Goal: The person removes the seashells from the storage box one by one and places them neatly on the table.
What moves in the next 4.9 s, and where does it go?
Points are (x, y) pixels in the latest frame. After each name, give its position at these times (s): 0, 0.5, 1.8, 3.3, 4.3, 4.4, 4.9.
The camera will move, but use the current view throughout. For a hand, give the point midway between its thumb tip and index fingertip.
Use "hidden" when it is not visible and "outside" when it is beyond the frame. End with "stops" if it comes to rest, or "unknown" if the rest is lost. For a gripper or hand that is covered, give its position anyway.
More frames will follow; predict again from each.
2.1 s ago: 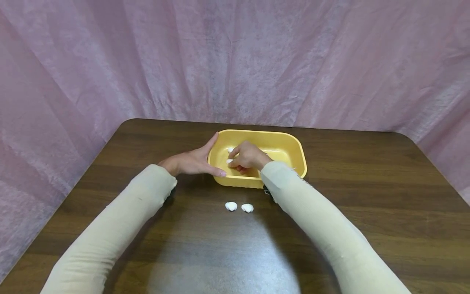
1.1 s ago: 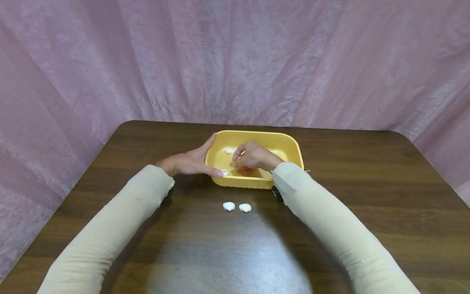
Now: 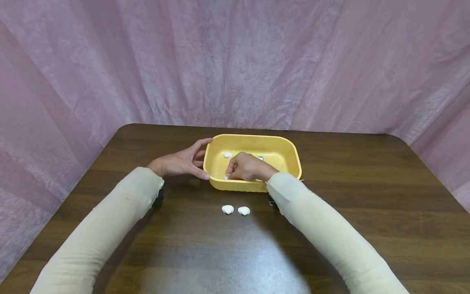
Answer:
small white seashell: (228, 176) (255, 162) (271, 205) (271, 205) (270, 209) (270, 210) (265, 212)
right hand: (227, 177) (252, 164) (267, 206) (267, 206) (267, 210) (267, 210) (261, 212)

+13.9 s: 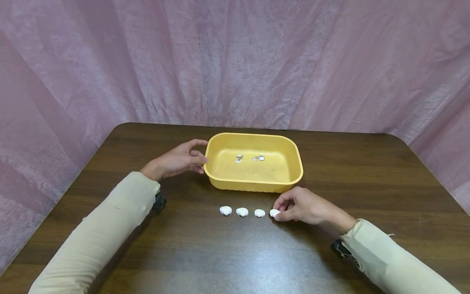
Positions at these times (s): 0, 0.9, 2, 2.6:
left hand: (206, 152) (206, 152) (206, 151) (220, 139)
right hand: (272, 216) (272, 215) (283, 178) (291, 154)

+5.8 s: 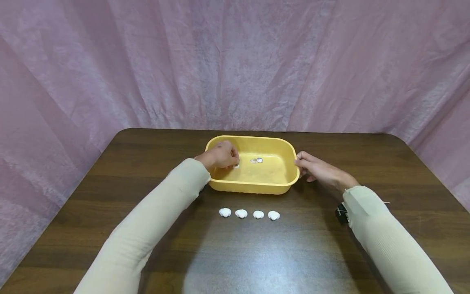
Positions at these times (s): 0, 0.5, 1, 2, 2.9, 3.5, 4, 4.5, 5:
brown patterned seashell: (237, 159) (238, 153) (237, 156) (227, 161) (220, 182) (222, 196) (230, 207) (242, 213) (251, 212)
left hand: (236, 162) (235, 156) (233, 158) (224, 164) (217, 185) (223, 193) (227, 210) (241, 216) (250, 213)

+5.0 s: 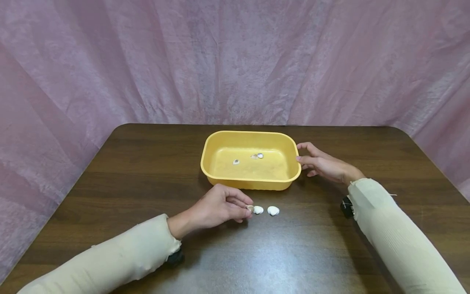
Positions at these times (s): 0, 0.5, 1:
brown patterned seashell: (250, 209) (267, 217) (275, 225)
left hand: (249, 210) (268, 220) (275, 226)

